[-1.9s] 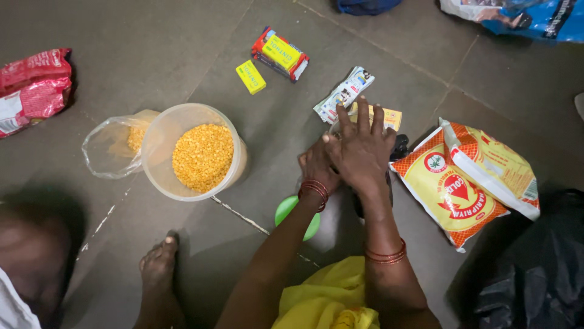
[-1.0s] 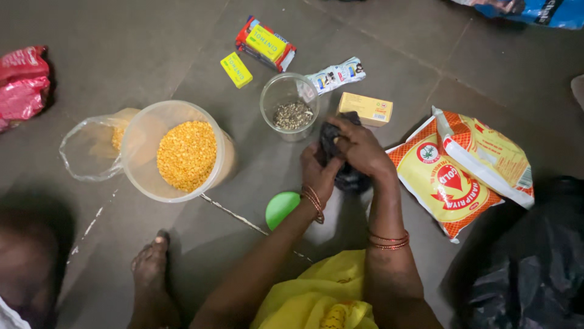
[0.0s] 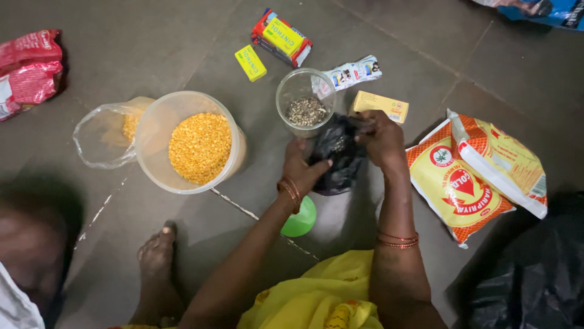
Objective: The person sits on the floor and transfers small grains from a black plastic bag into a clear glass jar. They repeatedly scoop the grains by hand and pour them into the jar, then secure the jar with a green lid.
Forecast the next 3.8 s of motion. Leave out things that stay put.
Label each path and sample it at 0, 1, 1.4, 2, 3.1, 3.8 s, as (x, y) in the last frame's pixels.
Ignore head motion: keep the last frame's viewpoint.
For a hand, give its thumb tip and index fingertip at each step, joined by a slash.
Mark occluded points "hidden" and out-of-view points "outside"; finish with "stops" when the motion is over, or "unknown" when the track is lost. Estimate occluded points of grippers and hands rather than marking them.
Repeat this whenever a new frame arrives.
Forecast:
small black plastic bag: (338, 155) (347, 151) (355, 144) (340, 155) (348, 178) (348, 178)
small clear jar: (306, 102) (306, 102) (306, 102) (306, 102) (334, 115) (346, 136)
left hand: (327, 164)/(301, 138) (333, 149)/(325, 140) (354, 142)/(355, 137) (333, 153)/(312, 138) (339, 155)/(296, 104) (342, 160)/(320, 116)
right hand: (359, 138)/(364, 116) (355, 141)/(359, 139) (361, 132)/(364, 135) (361, 119)/(362, 131) (419, 103)/(418, 118) (437, 104)/(426, 121)

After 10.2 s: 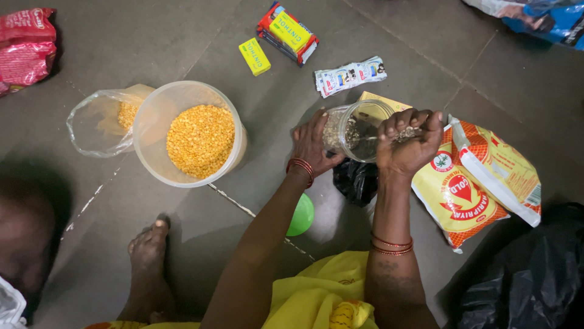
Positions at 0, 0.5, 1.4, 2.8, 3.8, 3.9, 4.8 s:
small black plastic bag: (355, 181) (355, 181) (355, 181) (350, 152) (331, 159) (334, 161) (355, 177)
small clear jar: (357, 132) (357, 132) (349, 128) (314, 98) stops
left hand: (342, 154)/(326, 114) (341, 155)/(326, 114) (343, 156)/(321, 112) (341, 152)/(334, 130) (305, 173)/(290, 153) (305, 174)/(291, 153) (338, 196)/(327, 165)
right hand: (443, 115)/(417, 126) (427, 110)/(411, 112) (353, 123)/(350, 111) (362, 125)/(367, 118) (363, 147)/(369, 123) (369, 150)/(373, 126) (374, 134)/(376, 120)

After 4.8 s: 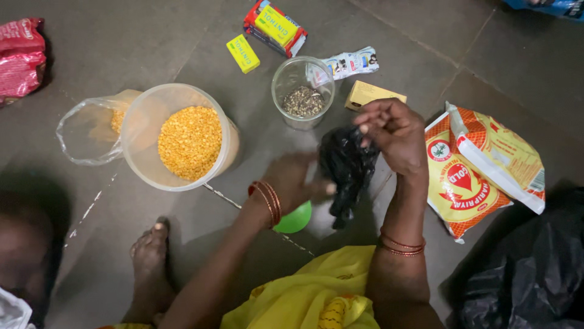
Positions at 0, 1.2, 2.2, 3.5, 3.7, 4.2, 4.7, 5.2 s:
small black plastic bag: (347, 169) (336, 147) (329, 146) (326, 146) (328, 146) (340, 145) (333, 150) (319, 148)
left hand: (332, 189)/(320, 158) (308, 138)/(309, 140) (310, 174)/(301, 149) (278, 137)/(288, 135) (297, 144)/(303, 138) (311, 147)/(311, 141) (295, 142)/(296, 138) (281, 132)/(282, 126)
right hand: (365, 124)/(367, 110) (361, 131)/(371, 104) (329, 159)/(334, 147) (323, 135)/(318, 140) (325, 134)/(319, 137) (338, 135)/(331, 136) (329, 136)/(325, 131) (346, 150)/(340, 151)

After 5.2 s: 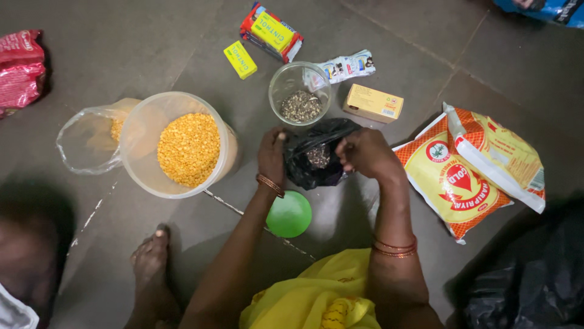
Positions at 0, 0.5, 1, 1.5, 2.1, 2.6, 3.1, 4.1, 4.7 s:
small black plastic bag: (318, 154) (330, 158) (351, 196) (351, 196) (351, 196) (351, 196) (353, 169) (321, 160) (326, 157)
small clear jar: (299, 96) (299, 96) (341, 138) (336, 132) (307, 117) (288, 89) stops
left hand: (281, 137)/(282, 132) (290, 137)/(271, 110) (336, 168)/(331, 151) (329, 163)/(325, 152) (301, 153)/(294, 146) (296, 144)/(278, 120) (347, 191)/(350, 181) (296, 167)/(286, 149) (309, 156)/(318, 151)
right hand: (346, 155)/(340, 155) (368, 141)/(363, 138) (358, 113)/(353, 111) (353, 120)/(346, 112) (390, 105)/(382, 101) (392, 106)/(389, 102) (415, 105)/(411, 101) (335, 162)/(332, 160) (333, 151)/(335, 153)

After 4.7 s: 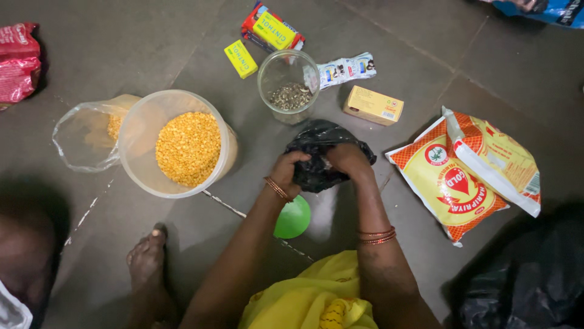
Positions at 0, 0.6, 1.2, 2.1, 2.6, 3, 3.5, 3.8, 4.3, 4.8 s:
small black plastic bag: (324, 155) (311, 150) (315, 158) (340, 166) stops
small clear jar: (289, 87) (289, 87) (289, 87) (334, 129) (335, 128) (336, 127) (335, 127) (336, 125) (339, 117) (332, 93)
left hand: (307, 155)/(316, 149) (290, 149)/(276, 133) (295, 157)/(292, 135) (331, 162)/(327, 148) (336, 161)/(330, 149) (337, 161)/(330, 148) (336, 159)/(331, 147) (339, 159)/(329, 146) (337, 149)/(328, 136) (317, 142)/(289, 111)
right hand: (331, 150)/(332, 152) (336, 131)/(328, 134) (347, 115)/(328, 116) (409, 100)/(391, 95) (407, 100)/(385, 95) (416, 101)/(389, 98) (411, 104)/(378, 100) (390, 103)/(369, 95) (350, 126)/(335, 107) (363, 163)/(370, 133)

